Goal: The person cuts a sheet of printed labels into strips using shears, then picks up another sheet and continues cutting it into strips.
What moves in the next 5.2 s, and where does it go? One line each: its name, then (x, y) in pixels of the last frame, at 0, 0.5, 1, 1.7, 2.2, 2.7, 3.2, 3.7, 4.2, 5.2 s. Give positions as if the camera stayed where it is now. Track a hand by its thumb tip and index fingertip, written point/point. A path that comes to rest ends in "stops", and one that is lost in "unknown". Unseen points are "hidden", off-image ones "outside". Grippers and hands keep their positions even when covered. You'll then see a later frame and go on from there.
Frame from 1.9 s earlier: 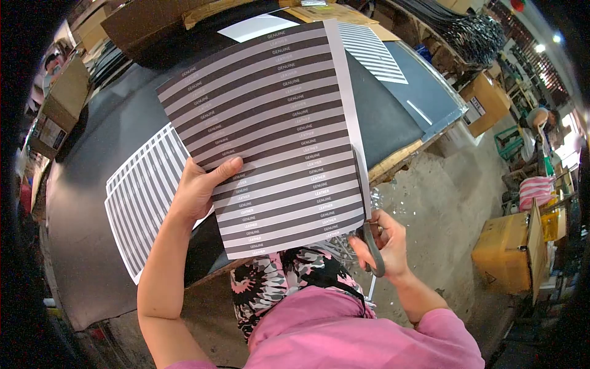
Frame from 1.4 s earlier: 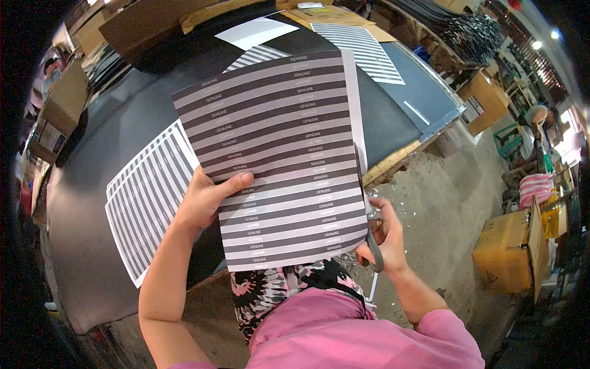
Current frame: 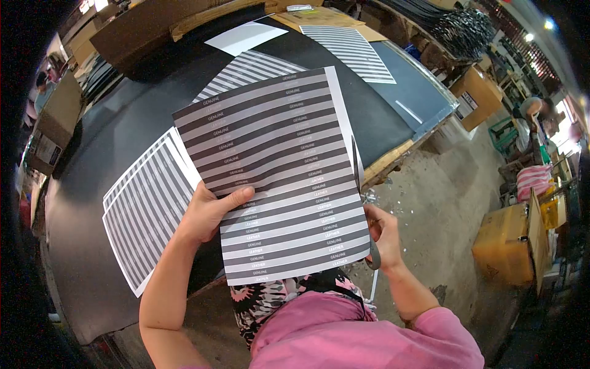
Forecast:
striped label sheet: (279, 178) (277, 176) (276, 175) (280, 175) (289, 188) (290, 183) (289, 176) (293, 197) (293, 195) (292, 204)
large dark shears: (366, 217) (364, 221) (363, 220) (365, 225) (368, 207) (367, 206) (366, 209) (369, 199) (369, 198) (374, 175)
left hand: (252, 190)/(245, 173) (249, 188)/(244, 172) (248, 189)/(245, 174) (249, 187)/(246, 173) (253, 190)/(255, 182) (250, 188)/(252, 177) (245, 185)/(246, 175) (258, 193)/(258, 184) (256, 194)/(256, 183) (257, 197)/(257, 188)
right hand: (346, 240)/(351, 211) (347, 236)/(353, 214) (346, 236)/(354, 215) (347, 238)/(353, 219) (346, 224)/(353, 205) (345, 223)/(352, 202) (346, 222)/(353, 204) (346, 207)/(352, 190) (346, 206)/(354, 189) (356, 195)/(362, 183)

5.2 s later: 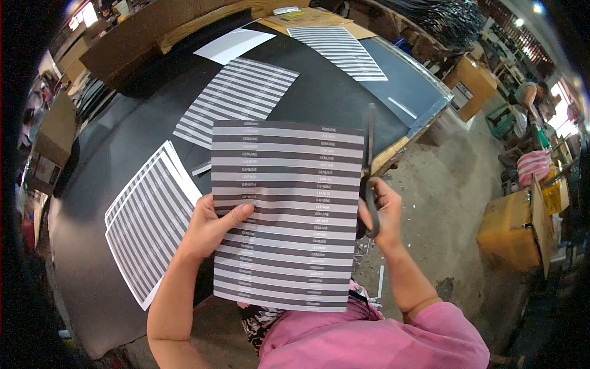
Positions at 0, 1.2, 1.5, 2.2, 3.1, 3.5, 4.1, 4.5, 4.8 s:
striped label sheet: (286, 212) (232, 139) (216, 140) (226, 135) (227, 135) (224, 132) (226, 134) (227, 135) (223, 133)
large dark shears: (368, 177) (344, 102) (352, 119) (344, 197) (339, 185) (337, 182) (333, 178) (332, 168) (326, 155)
left hand: (250, 208)/(251, 198) (194, 167)/(194, 169) (186, 169)/(184, 167) (181, 166)/(182, 160) stops
right hand: (351, 198)/(356, 185) (319, 129)/(333, 107) (330, 149)/(341, 126) (332, 229)/(345, 204) (327, 218)/(341, 195) (325, 211)/(339, 194) (323, 204)/(336, 190) (319, 193)/(330, 180) (316, 180)/(325, 169)

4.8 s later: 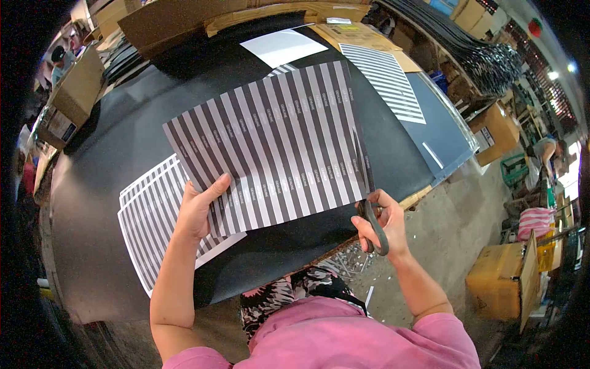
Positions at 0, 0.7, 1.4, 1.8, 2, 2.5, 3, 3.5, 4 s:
striped label sheet: (272, 151) (270, 152) (279, 161) (279, 160) (278, 160) (278, 161) (285, 168) stops
large dark shears: (367, 198) (365, 197) (372, 190) (372, 190) (372, 189) (370, 191) (373, 181) stops
left hand: (227, 178)/(223, 170) (226, 176)/(223, 168) (236, 182)/(233, 175) (235, 180)/(231, 175) (234, 181)/(231, 174) (235, 182)/(230, 174) (241, 186)/(238, 180) stops
right hand: (354, 219)/(362, 209) (354, 216)/(363, 211) (356, 205)/(361, 196) (355, 207)/(360, 199) (353, 207)/(360, 198) (353, 209)/(358, 199) (354, 190)/(359, 175) stops

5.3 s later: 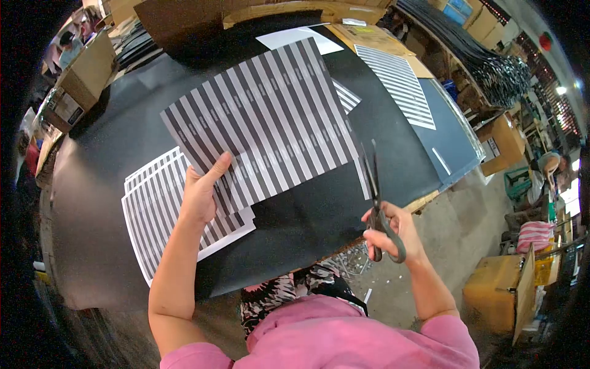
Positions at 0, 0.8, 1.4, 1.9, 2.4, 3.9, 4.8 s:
striped label sheet: (264, 129) (276, 142) (275, 141) (276, 142) (277, 142) (284, 151) (287, 151)
large dark shears: (377, 208) (368, 211) (369, 211) (369, 208) (368, 208) (371, 194) (372, 201)
left hand: (227, 156)/(226, 150) (236, 163)/(235, 155) (238, 163)/(235, 156) unknown
right hand: (364, 233)/(368, 222) (357, 236)/(362, 223) (355, 237)/(362, 223) (355, 232)/(364, 222) (355, 234)/(364, 222) (355, 211)/(362, 202) (355, 210)/(376, 160)

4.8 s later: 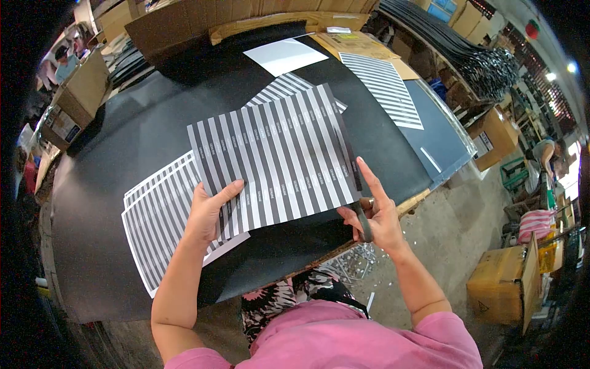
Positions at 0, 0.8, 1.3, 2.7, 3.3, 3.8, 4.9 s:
striped label sheet: (275, 161) (283, 170) (283, 170) (288, 178) (288, 180) (288, 179) (258, 154)
large dark shears: (359, 203) (367, 190) (367, 191) (367, 185) (367, 186) (363, 177) (356, 222)
left hand: (240, 181)/(235, 176) (252, 195)/(242, 179) (250, 194)/(240, 179) (255, 199)/(242, 181) (257, 200)/(243, 180) (258, 200)/(243, 182) (233, 180)/(227, 167)
right hand: (343, 212)/(361, 164) (352, 210)/(353, 197) (352, 212)/(355, 200) (349, 196)/(352, 184) (349, 194)/(353, 184) (346, 184)/(349, 176) (346, 248)/(351, 232)

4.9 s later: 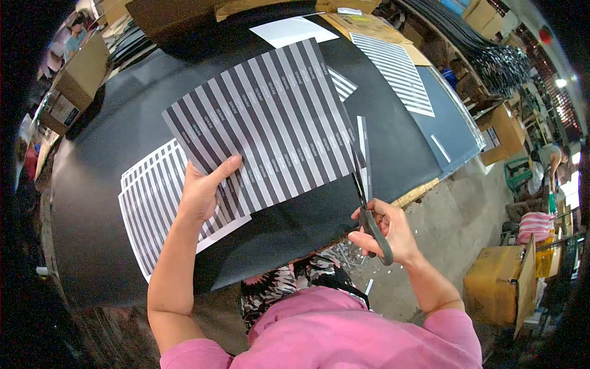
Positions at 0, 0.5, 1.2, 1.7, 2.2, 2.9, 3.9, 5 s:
striped label sheet: (264, 131) (268, 135) (268, 135) (269, 136) (268, 134) (277, 147) (277, 146) (281, 152)
large dark shears: (365, 208) (365, 204) (365, 204) (366, 204) (366, 203) (369, 195) stops
left hand: (235, 159)/(230, 144) (239, 162)/(232, 146) (240, 162)/(235, 149) (241, 163)/(235, 149) (239, 161)/(234, 148) (251, 171)/(243, 156) (250, 169)/(245, 157) (257, 175)/(246, 160)
right hand: (354, 235)/(359, 218) (351, 235)/(357, 216) (351, 235)/(357, 214) (352, 231)/(359, 217) (351, 227)/(361, 217) (355, 214)/(363, 201) (358, 211)/(366, 204) (355, 207)/(357, 195)

